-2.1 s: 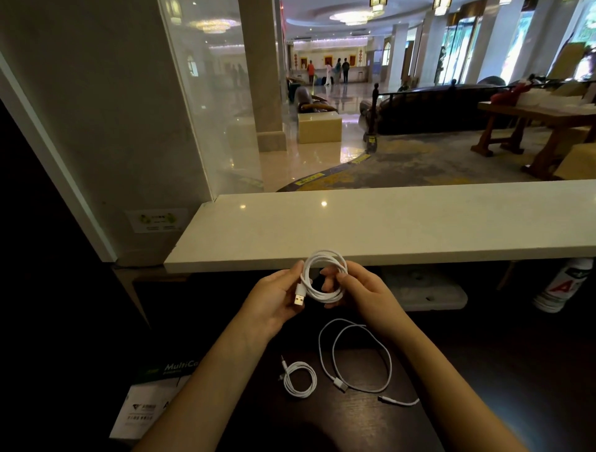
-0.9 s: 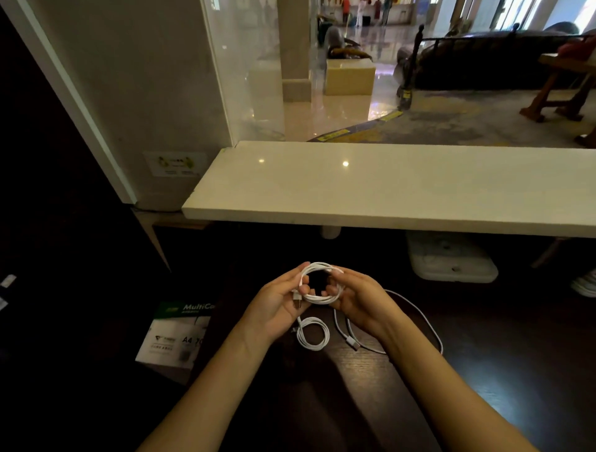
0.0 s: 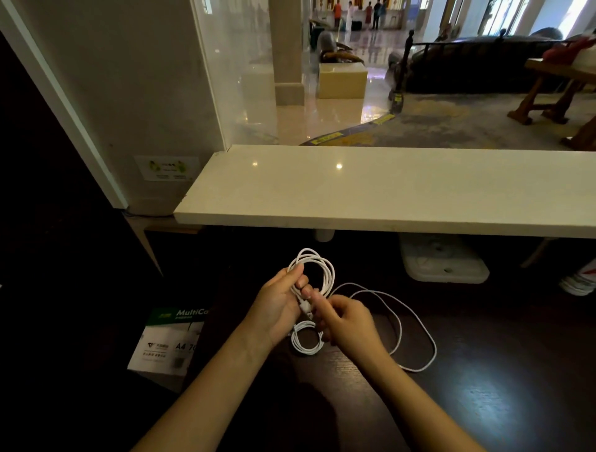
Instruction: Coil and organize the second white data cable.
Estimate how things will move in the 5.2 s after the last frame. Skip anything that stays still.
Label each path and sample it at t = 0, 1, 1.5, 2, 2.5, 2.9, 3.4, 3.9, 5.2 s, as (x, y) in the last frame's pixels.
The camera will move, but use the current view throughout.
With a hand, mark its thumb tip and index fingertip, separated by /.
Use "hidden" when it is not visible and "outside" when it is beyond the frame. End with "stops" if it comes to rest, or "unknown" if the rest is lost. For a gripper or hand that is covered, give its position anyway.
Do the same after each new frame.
white USB data cable: (312, 275) (324, 275) (319, 275) (311, 274) (317, 268) (306, 311) (310, 314) (312, 297) (320, 295)
left hand: (302, 265)/(299, 275) (308, 255)/(318, 263) (304, 255)/(303, 258) (297, 258)/(294, 238) (304, 283)/(310, 270) (293, 314)/(295, 309) (302, 333)/(297, 312) (290, 317)/(290, 307) (303, 307)/(303, 303)
right hand: (310, 292)/(319, 320) (322, 270)/(318, 266) (327, 262)/(325, 268) (314, 266)/(315, 273) (321, 265)/(322, 271) (314, 305)/(316, 310) (321, 318)/(317, 317) (325, 303)/(322, 294) (329, 293)/(321, 302)

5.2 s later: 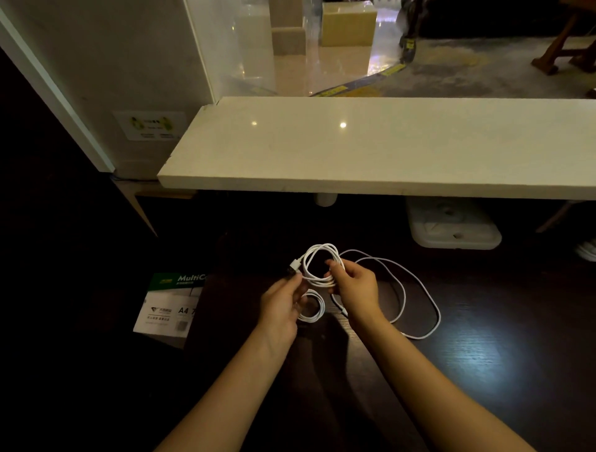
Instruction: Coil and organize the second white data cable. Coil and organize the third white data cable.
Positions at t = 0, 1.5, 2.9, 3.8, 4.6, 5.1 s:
white USB data cable: (321, 266) (308, 303) stops
white USB data cable: (391, 292) (391, 292) (411, 282) (516, 132) (502, 144) (478, 83)
left hand: (302, 277)/(303, 272) (299, 309)/(291, 307) (373, 302)/(374, 296) (400, 114)/(424, 129) (386, 122)/(395, 154) (347, 107)/(358, 133)
right hand: (330, 262)/(322, 271) (316, 305)/(324, 294) (379, 307)/(387, 304) (459, 133)/(442, 143) (422, 123)/(403, 111) (437, 111)/(421, 104)

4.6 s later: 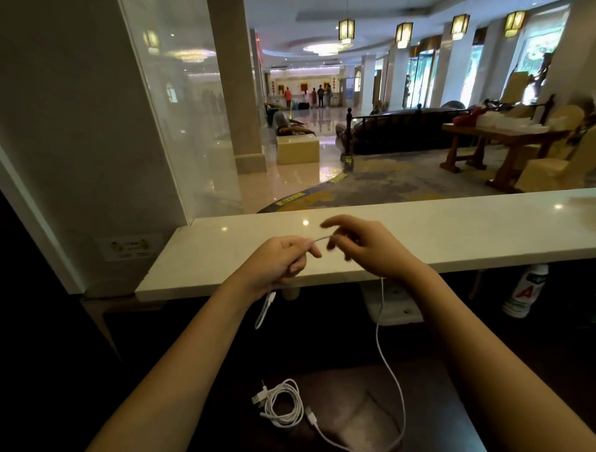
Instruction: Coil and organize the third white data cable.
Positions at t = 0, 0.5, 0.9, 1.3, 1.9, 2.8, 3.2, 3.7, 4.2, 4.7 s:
white USB data cable: (345, 256) (333, 231) (320, 245) (289, 271) (286, 267) (270, 268) (281, 282) (261, 271) (284, 315) (282, 298)
left hand: (310, 237)/(319, 256) (283, 229)/(292, 245) (269, 212)/(289, 208) (285, 230)/(285, 204) (262, 218)/(280, 210) (255, 220)/(269, 216) (277, 262)/(304, 285) (277, 266)/(283, 258) (283, 287)/(284, 308) (271, 266)/(276, 286)
right hand: (333, 235)/(321, 228) (342, 226)/(333, 222) (327, 246)/(327, 264) (286, 277)/(291, 275) (290, 282)/(290, 303) (296, 305)/(294, 326) (292, 255)/(297, 255) (278, 316)/(282, 313) (292, 272)/(288, 272) (295, 278)/(286, 287)

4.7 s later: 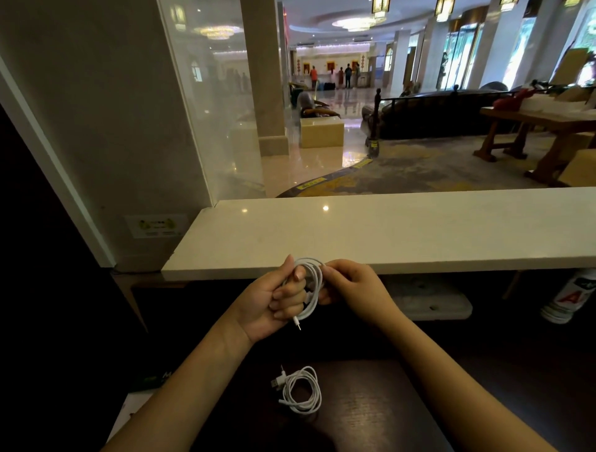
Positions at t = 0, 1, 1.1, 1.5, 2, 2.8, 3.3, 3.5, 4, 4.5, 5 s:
white USB data cable: (307, 289) (312, 271) (312, 267) (316, 259) (320, 253) (321, 259) (326, 267) (309, 260) (317, 275) (323, 294) (314, 341)
left hand: (300, 256)/(304, 277) (302, 246)/(311, 262) (301, 241)/(309, 256) (303, 234)/(309, 248) (315, 237)/(317, 246) (315, 248)/(327, 250) (316, 237)/(320, 255) (294, 231)/(303, 248) (305, 251)/(316, 258) (321, 285)/(322, 283) (310, 339)/(312, 334)
right hand: (323, 269)/(312, 277) (314, 264)/(313, 260) (318, 257)/(316, 255) (325, 244)/(321, 247) (334, 237)/(327, 235) (334, 248)/(329, 243) (321, 279)/(317, 284) (327, 266)/(317, 273) (323, 281)/(316, 270) (328, 270)/(321, 281) (330, 308)/(318, 330)

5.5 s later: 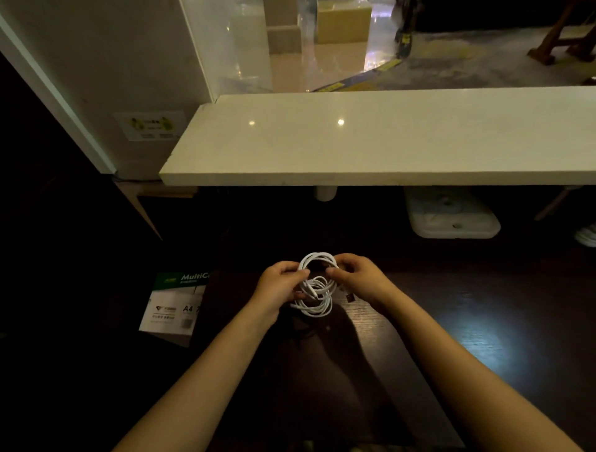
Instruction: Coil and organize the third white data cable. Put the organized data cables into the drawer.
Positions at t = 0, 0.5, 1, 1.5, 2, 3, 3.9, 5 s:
white USB data cable: (314, 298) (314, 298) (314, 298) (321, 300) (331, 304) outside outside outside
white USB data cable: (319, 274) (315, 292) (312, 298) (315, 301) (323, 301) (376, 427) outside outside
left hand: (307, 270)/(307, 268) (308, 288)/(295, 284) (310, 290)/(295, 290) (306, 297)/(298, 289) (315, 303)/(295, 272) (372, 394)/(368, 399) (364, 437)/(361, 441) outside
right hand: (327, 269)/(324, 266) (328, 284)/(329, 283) (323, 284)/(320, 283) (324, 288)/(322, 281) (333, 294)/(323, 288) (376, 424)/(375, 410) outside/(399, 444) outside

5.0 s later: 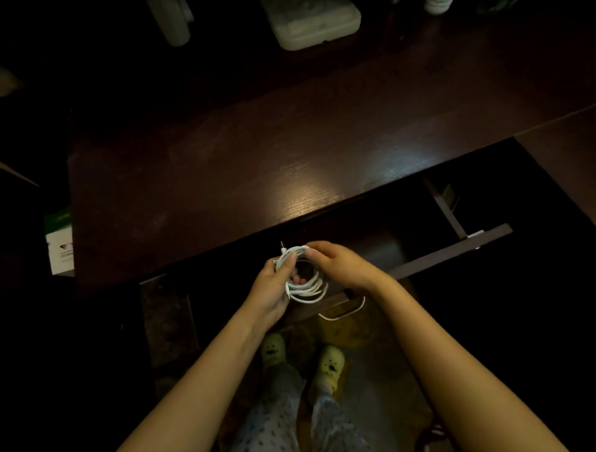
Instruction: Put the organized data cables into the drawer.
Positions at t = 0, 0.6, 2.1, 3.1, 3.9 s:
dark wooden drawer with metal handle: (335, 270) (335, 270) (328, 267) (315, 241) (302, 226)
left hand: (293, 255)/(298, 258) (302, 289)/(295, 274) (307, 334)/(301, 329) (266, 276)/(268, 273) (258, 243)/(253, 243)
right hand: (306, 249)/(302, 245) (312, 267)/(317, 261) (343, 299)/(349, 264) (329, 252)/(355, 238) (320, 215)/(361, 202)

